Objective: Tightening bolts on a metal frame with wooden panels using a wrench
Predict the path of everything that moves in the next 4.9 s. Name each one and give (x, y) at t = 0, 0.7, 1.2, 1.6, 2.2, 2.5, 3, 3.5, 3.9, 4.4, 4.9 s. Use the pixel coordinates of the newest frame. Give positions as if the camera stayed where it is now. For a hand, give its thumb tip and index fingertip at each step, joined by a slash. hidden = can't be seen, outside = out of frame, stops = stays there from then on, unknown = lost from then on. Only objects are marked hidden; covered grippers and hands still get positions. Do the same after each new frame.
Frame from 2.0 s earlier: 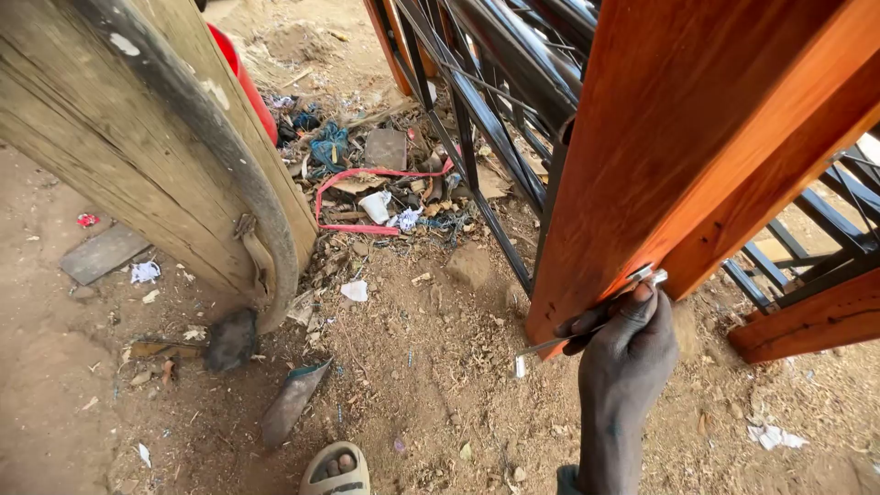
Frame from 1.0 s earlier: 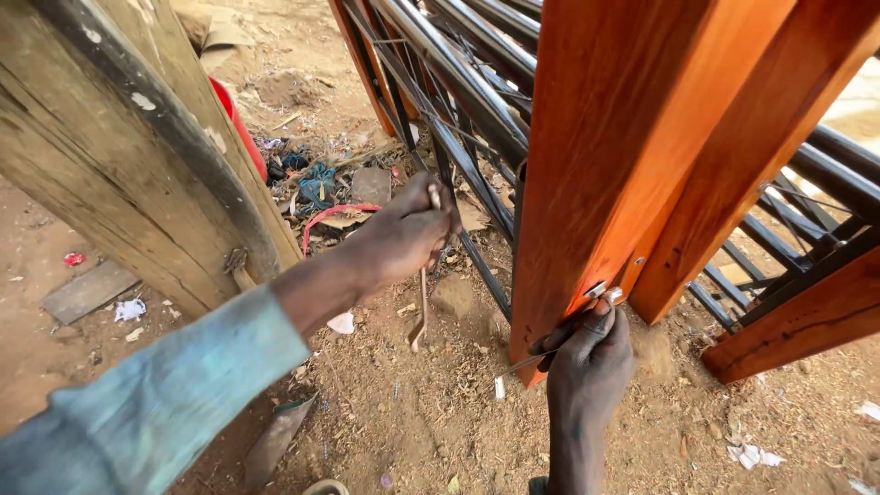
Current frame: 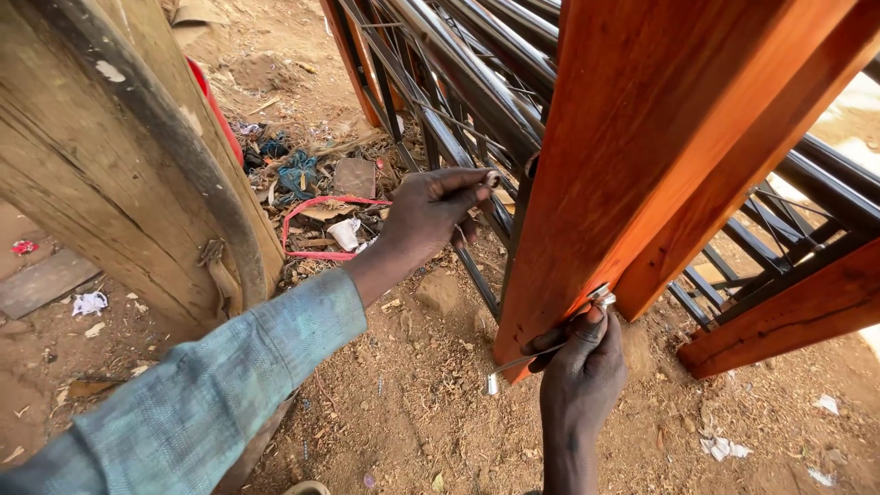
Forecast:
silver offset ring wrench: (550, 346) (562, 355) (592, 327) (531, 399) (527, 376) (593, 350) (590, 324) (532, 398) (600, 326) (516, 378) (600, 335)
darker metal ring wrench: (447, 227) (470, 236) (464, 252) (466, 246) (467, 249) (468, 246) (467, 245) (464, 245) (477, 242) (471, 250) (465, 253)
left hand: (490, 197)/(495, 182) (512, 203)/(519, 205) (509, 203)/(516, 211) (510, 205)/(517, 217) (513, 206)/(519, 217) (509, 205)/(521, 212) (516, 202)/(520, 211) (509, 206)/(519, 214) (509, 207)/(517, 218) (507, 207)/(517, 216) (505, 201)/(513, 213)
right hand: (599, 308)/(567, 331) (606, 320)/(571, 343) (605, 310)/(601, 326) (623, 305)/(586, 337) (607, 300)/(574, 343) (608, 323)/(589, 362) (609, 318)/(591, 325) (622, 294)/(590, 335) (603, 313)/(601, 343) (617, 294)/(573, 334) (613, 316)/(607, 335)

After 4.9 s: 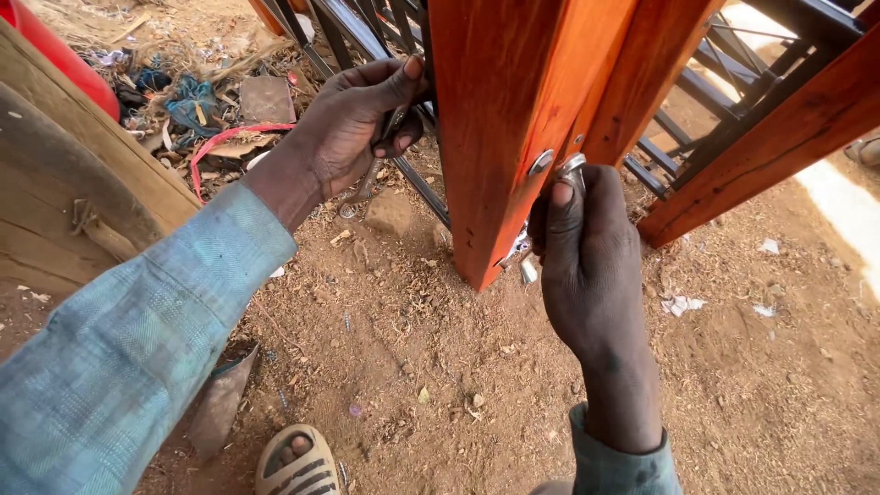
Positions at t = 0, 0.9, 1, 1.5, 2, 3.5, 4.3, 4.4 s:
silver offset ring wrench: (550, 213) (552, 195) (557, 193) (499, 252) (547, 180) (471, 280) (519, 236) (495, 266)
left hand: (415, 69)/(431, 86) (418, 70)/(432, 89) (418, 72)/(432, 90) (421, 76)/(441, 84) (415, 73)/(428, 93) (427, 71)/(441, 87) (428, 73)/(441, 92) (431, 76)/(450, 87)
right hand: (562, 186)/(559, 212) (553, 189)/(551, 212) (559, 188)/(561, 216) (553, 170)/(534, 219) (544, 185)/(563, 208) (563, 157)/(521, 216) (546, 167)/(533, 219) (553, 165)/(525, 226)

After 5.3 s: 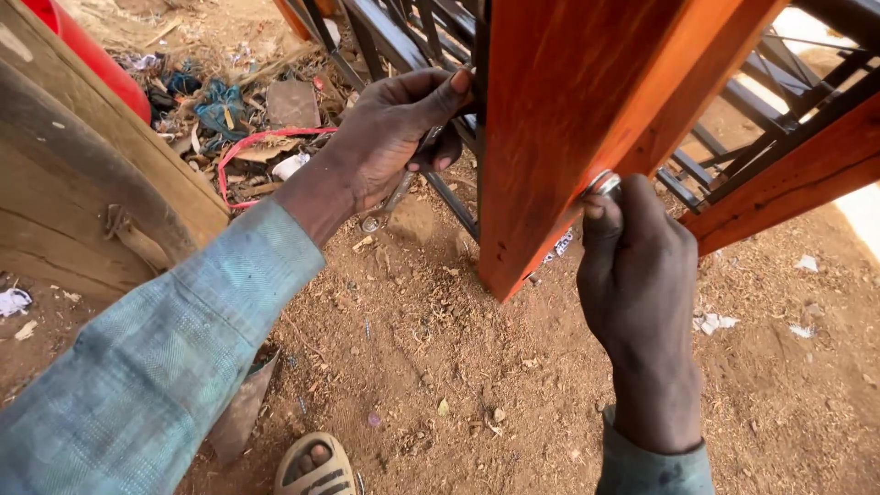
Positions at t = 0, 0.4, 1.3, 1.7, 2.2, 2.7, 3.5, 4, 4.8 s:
silver offset ring wrench: (597, 199) (549, 317) (579, 315) (594, 264) (526, 301) (560, 315) (538, 331) (532, 337) (527, 328)
darker metal ring wrench: (413, 165) (408, 169) (416, 168) (417, 168) (413, 172) (379, 204) (443, 246) (433, 256) (442, 245)
left hand: (462, 90)/(479, 100) (461, 88)/(476, 103) (464, 88)/(476, 101) (469, 84)/(486, 96) (470, 85)/(489, 98) (401, 185)/(389, 212) (473, 216)/(470, 219) (472, 220)/(467, 224) (472, 228)/(479, 220)
right hand: (593, 197)/(606, 235) (624, 197)/(583, 268) (658, 213)/(614, 279) (612, 235)/(595, 272) (621, 188)/(575, 261) (556, 255)/(560, 276) (535, 282)/(529, 286) (532, 280)/(523, 292) (544, 296)/(534, 303)

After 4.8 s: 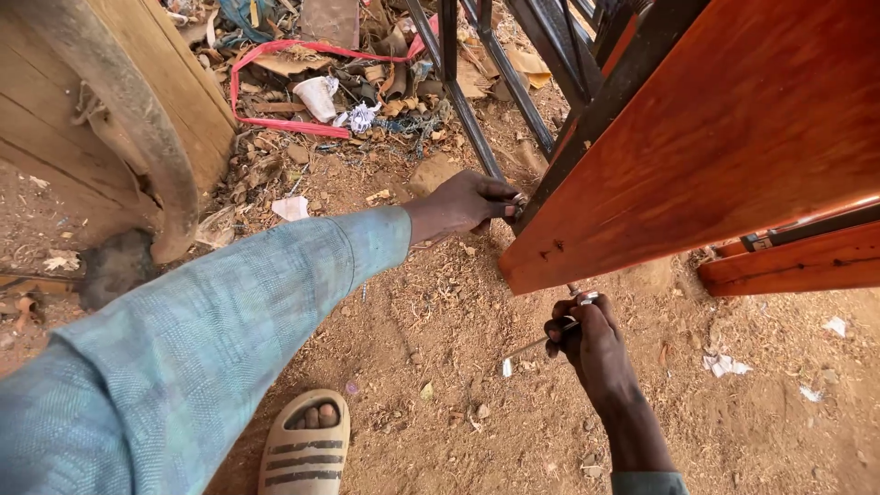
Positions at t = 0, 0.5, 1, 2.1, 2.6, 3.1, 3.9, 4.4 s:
silver offset ring wrench: (550, 337) (555, 336) (493, 336) (512, 344) (517, 349) (522, 332) (517, 330) (512, 321)
darker metal ring wrench: (474, 220) (483, 210) (472, 215) (436, 211) (443, 218) (479, 207) (480, 211) (491, 207)
left hand: (513, 210)/(522, 202) (515, 204)/(523, 199) (511, 206)/(515, 194) (476, 183)/(477, 178) (490, 188)/(489, 183) (516, 201)/(518, 189) (519, 203)/(518, 188) (521, 196)/(519, 190)
right hand: (580, 307)/(565, 311) (568, 306)/(554, 317) (579, 309)/(542, 311) (583, 291)/(542, 306) (595, 302)/(550, 309) (576, 297)/(536, 304) (574, 292)/(534, 300) (577, 306)/(546, 302)

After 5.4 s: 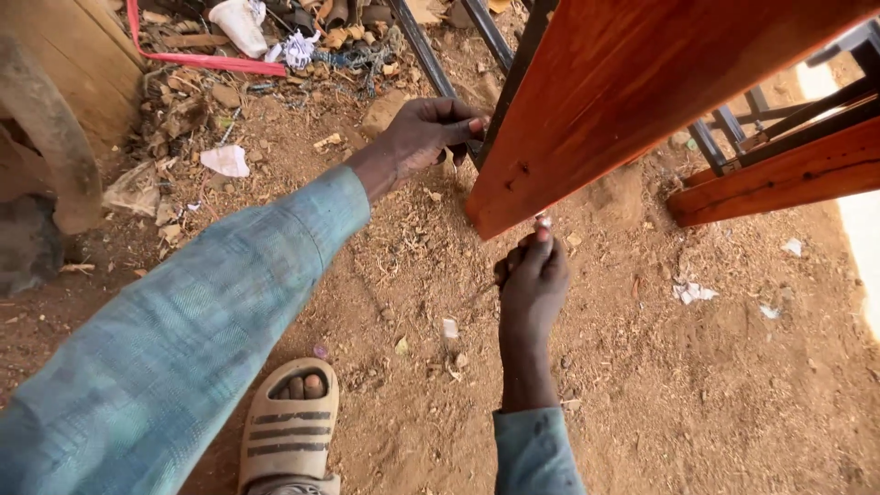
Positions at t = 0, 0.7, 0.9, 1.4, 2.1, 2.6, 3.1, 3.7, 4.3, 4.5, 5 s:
silver offset ring wrench: (498, 279) (517, 279) (503, 284) (579, 285) (600, 327) (494, 254) (468, 263) (533, 305) (492, 249) (502, 258) (514, 283)
darker metal ring wrench: (451, 148) (452, 146) (398, 196) (379, 216) (365, 229) (347, 230) (344, 229) (342, 240) (347, 231) (356, 210) (430, 146)
left hand: (484, 119)/(483, 118) (483, 111)/(482, 107) (451, 143)/(449, 152) (425, 159)/(422, 169) (408, 158)/(407, 167) (384, 157)/(383, 168) (380, 158)/(380, 169) (380, 165)/(380, 174) (381, 160)/(380, 171) (399, 149)/(395, 156) (463, 114)/(468, 104)
right hand: (548, 228)/(519, 242) (573, 256)/(573, 234) (541, 261)/(537, 259) (575, 278)/(542, 262) (508, 270)/(501, 271) (495, 270)/(498, 268) (449, 274)/(454, 263) (520, 289)/(521, 280) (461, 278)/(472, 260) (475, 273)/(492, 254) (543, 253)/(522, 245)

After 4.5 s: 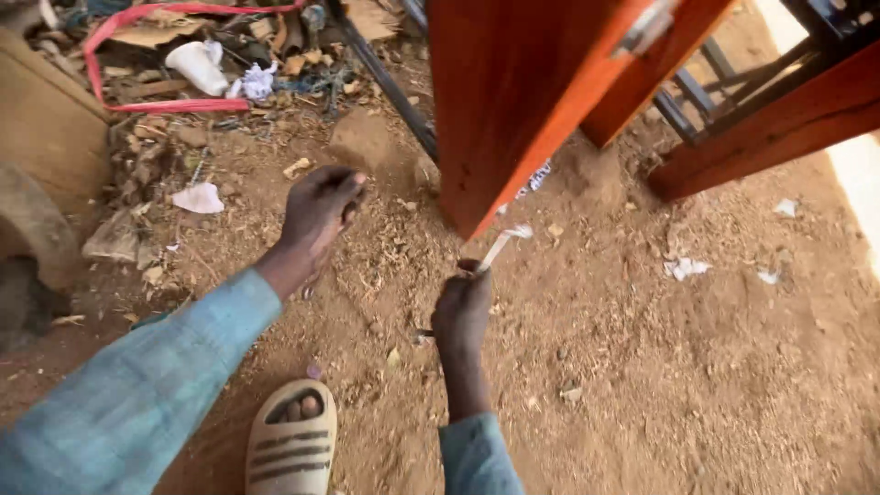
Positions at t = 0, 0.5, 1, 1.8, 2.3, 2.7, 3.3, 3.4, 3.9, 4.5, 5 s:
silver offset ring wrench: (478, 272) (488, 297) (496, 302) (477, 290) (476, 258) (450, 289) (490, 273) (489, 262) (457, 276) (449, 290) (449, 290)
darker metal ring wrench: (327, 245) (392, 174) (395, 173) (395, 166) (389, 158) (398, 152) (391, 158) (390, 159) (393, 157) (388, 172) (396, 155)
left hand: (361, 181)/(360, 188) (419, 140)/(423, 130) (428, 140)/(423, 129) (420, 145)/(424, 132) (423, 144)/(424, 131) (431, 141)/(433, 129) (421, 141)/(423, 129) (421, 142)/(424, 130) (429, 148)/(430, 138) (411, 154)/(412, 143) (425, 134)/(427, 123)
right hand: (454, 290)/(468, 270) (513, 264)/(492, 259) (525, 255)/(501, 256) (512, 242)/(479, 253) (500, 231)/(483, 244) (519, 218)/(495, 239) (510, 230)/(490, 246) (507, 229)/(492, 241) (507, 226)/(480, 247) stops

